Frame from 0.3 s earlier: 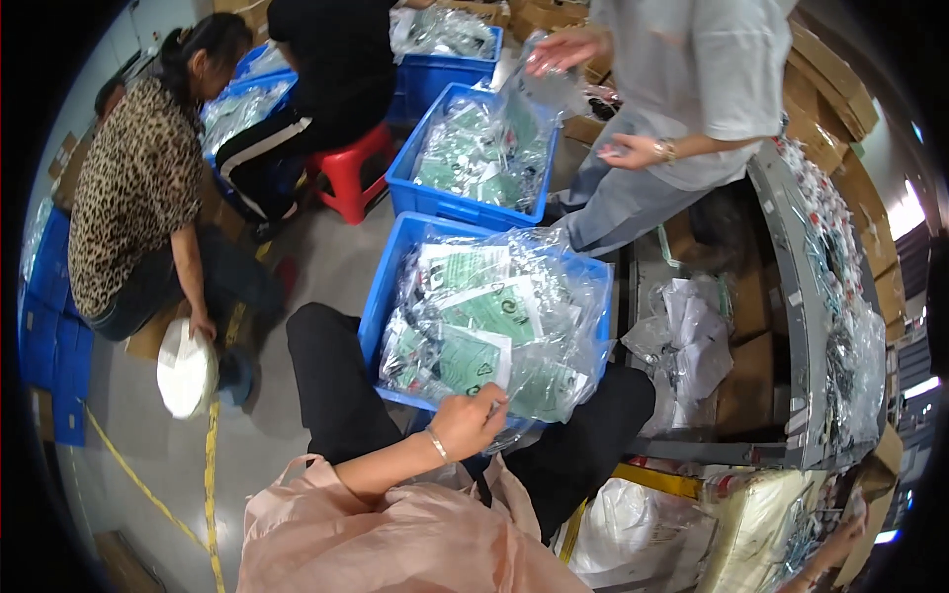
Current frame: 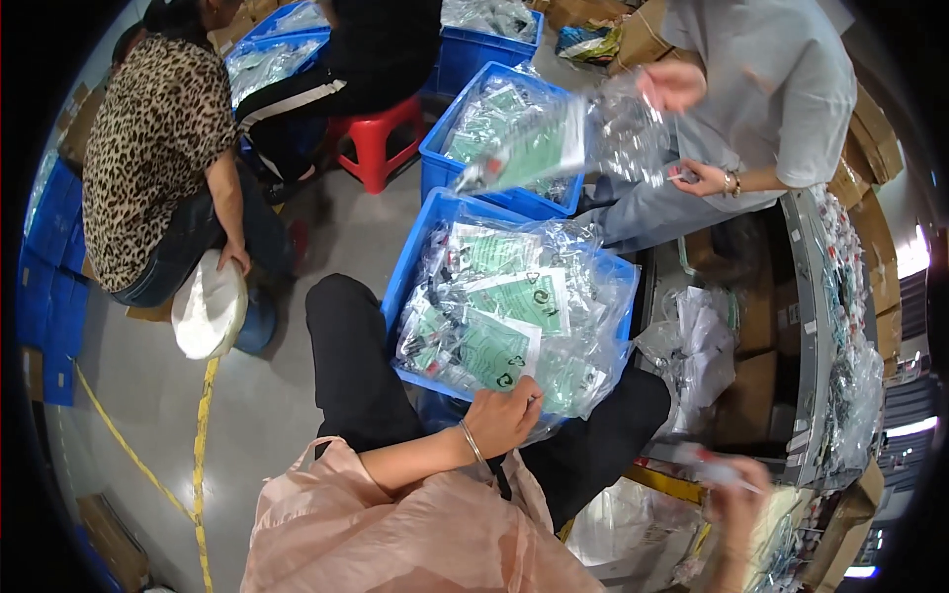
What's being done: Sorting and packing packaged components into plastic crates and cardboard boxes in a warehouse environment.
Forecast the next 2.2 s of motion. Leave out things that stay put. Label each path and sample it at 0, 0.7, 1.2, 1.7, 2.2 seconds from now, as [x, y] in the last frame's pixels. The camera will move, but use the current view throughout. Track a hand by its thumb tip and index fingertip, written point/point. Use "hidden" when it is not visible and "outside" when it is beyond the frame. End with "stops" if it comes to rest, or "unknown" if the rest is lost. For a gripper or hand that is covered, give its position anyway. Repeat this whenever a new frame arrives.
small white glue bottle with nozzle: [718, 471] [592, 406] [612, 405] [621, 359] hidden
left hand: [533, 404]/[530, 397] [575, 413]/[578, 392] [502, 395]/[512, 365] [518, 181]/[517, 187] [526, 168]/[506, 152]
right hand: [730, 480]/[732, 466] [594, 405]/[589, 395] [593, 375]/[583, 363] [617, 341]/[596, 332] [638, 329]/[616, 325]

